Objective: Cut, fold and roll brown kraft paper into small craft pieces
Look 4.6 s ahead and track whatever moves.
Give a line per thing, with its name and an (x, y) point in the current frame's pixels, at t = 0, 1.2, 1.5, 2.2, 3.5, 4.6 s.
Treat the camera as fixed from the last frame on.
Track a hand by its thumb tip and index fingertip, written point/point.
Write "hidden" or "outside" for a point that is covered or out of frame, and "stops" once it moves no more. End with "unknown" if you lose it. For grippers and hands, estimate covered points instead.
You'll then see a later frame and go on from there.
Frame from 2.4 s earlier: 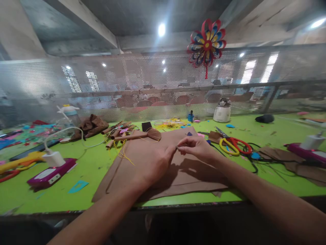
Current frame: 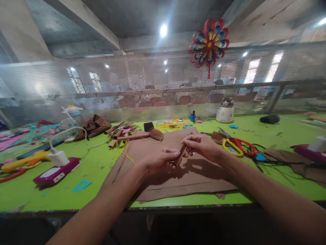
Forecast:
small pleated brown paper piece: (180, 154) (184, 162) (184, 163) (184, 155) (182, 151) (181, 151)
left hand: (181, 155)/(185, 157) (184, 159)/(186, 159) stops
right hand: (186, 143)/(183, 145) (184, 149)/(184, 152) (184, 149)/(184, 152) (187, 148)/(184, 147) (186, 148)/(183, 145) (185, 149)/(181, 144)

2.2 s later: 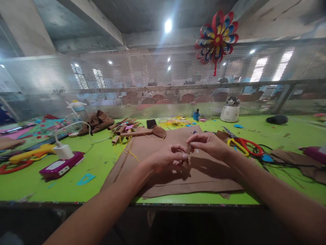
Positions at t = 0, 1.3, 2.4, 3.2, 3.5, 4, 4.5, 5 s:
left hand: (190, 158)/(188, 155) (189, 156)/(187, 154) (190, 156)/(187, 150) (187, 148)/(185, 150) (191, 158)/(186, 159) (190, 155)/(187, 158) (188, 152)/(187, 154) (188, 150)/(186, 153)
right hand: (192, 146)/(188, 144) (190, 146)/(187, 142) (190, 147)/(185, 142) (189, 145)/(187, 141) (186, 146)/(187, 145) (187, 139)/(187, 143) (188, 150)/(192, 153) (192, 151)/(193, 152)

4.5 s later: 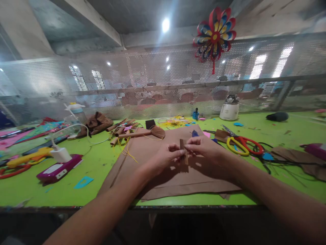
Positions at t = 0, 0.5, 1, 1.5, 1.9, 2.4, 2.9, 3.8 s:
small pleated brown paper piece: (184, 154) (184, 155) (184, 155) (185, 155) (185, 156) (181, 150) (179, 149) (174, 143)
left hand: (187, 152)/(185, 155) (186, 150)/(185, 154) (186, 150)/(184, 153) (188, 153)/(185, 156) (191, 155)/(193, 158) (186, 152)/(187, 154) (182, 150)/(183, 153) (175, 144)/(174, 145)
right hand: (187, 151)/(191, 154) (191, 151)/(192, 153) (192, 152)/(193, 152) (190, 152)/(192, 153) (187, 154)/(191, 155) (187, 159)/(189, 161) (184, 162)/(186, 166) (225, 130)/(227, 133)

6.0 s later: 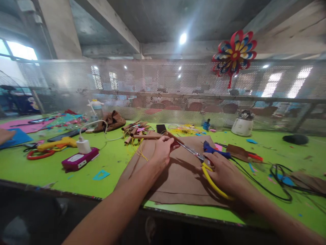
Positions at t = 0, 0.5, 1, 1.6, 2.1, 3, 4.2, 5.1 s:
small pleated brown paper piece: (173, 137) (174, 138) (176, 139) (178, 140) (181, 141) (182, 143) (184, 145) (189, 141)
scissors with red and yellow handles: (202, 160) (204, 161) (205, 162) (204, 161) (203, 161) (202, 161) (212, 154) (219, 157)
right hand: (201, 167)/(204, 157) (202, 169)/(204, 157) (202, 169)/(204, 158) (203, 168)/(203, 158) (204, 167)/(203, 157) (204, 166)/(202, 157) (206, 158)/(209, 152) (213, 168)/(211, 155)

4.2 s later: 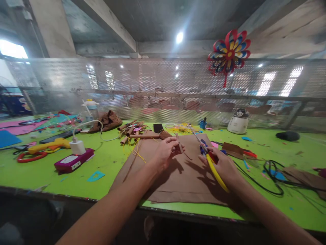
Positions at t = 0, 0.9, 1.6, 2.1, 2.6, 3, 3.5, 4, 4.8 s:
small pleated brown paper piece: (179, 144) (184, 139) (186, 141) (188, 142) (177, 140) (184, 142) (185, 145) (186, 148) (192, 154)
scissors with red and yellow handles: (206, 152) (213, 154) (213, 155) (214, 154) (210, 142) (206, 140) (209, 143) (205, 147) (216, 141)
left hand: (181, 143)/(179, 142) (188, 142)/(187, 148) (190, 145)/(191, 146) (189, 145)/(192, 145) (175, 134)/(174, 135) (181, 137)/(179, 139) (183, 140)/(181, 141) (184, 141)/(185, 143) (197, 157)/(196, 164)
right hand: (201, 156)/(205, 150) (208, 165)/(206, 153) (207, 165)/(206, 152) (207, 161)/(207, 158) (202, 147)/(201, 148) (194, 147)/(192, 144) (197, 148)/(194, 146) (193, 154)/(192, 151) (200, 147)/(198, 139)

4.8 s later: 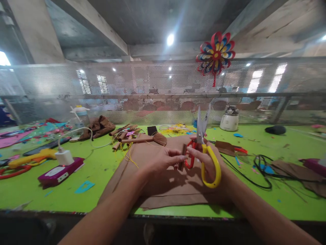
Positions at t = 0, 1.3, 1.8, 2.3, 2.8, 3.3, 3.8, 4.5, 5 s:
small pleated brown paper piece: (183, 157) hidden (160, 142) (160, 147) hidden hidden hidden (155, 153) (155, 153)
scissors with red and yellow handles: (201, 144) (206, 142) (221, 169) (220, 168) (216, 172) stops
flat brown paper strip: (225, 148) (225, 148) (225, 148) (225, 148) (223, 142) (180, 145) (181, 145) (186, 149) (182, 145)
right hand: (190, 149)/(189, 141) (193, 144)/(195, 137) (216, 181)/(209, 167) (226, 180)/(217, 166) (224, 140)/(225, 142) (185, 143)/(187, 147) (189, 143)/(192, 148) (192, 142)/(195, 150) (190, 146)/(187, 146)

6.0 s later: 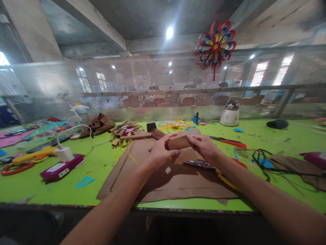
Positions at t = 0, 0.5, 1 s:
left hand: (181, 153)/(178, 136) (179, 150)/(176, 136) (174, 142)/(171, 136)
right hand: (188, 137)/(194, 148) (189, 136)/(188, 144) (189, 137)/(192, 145)

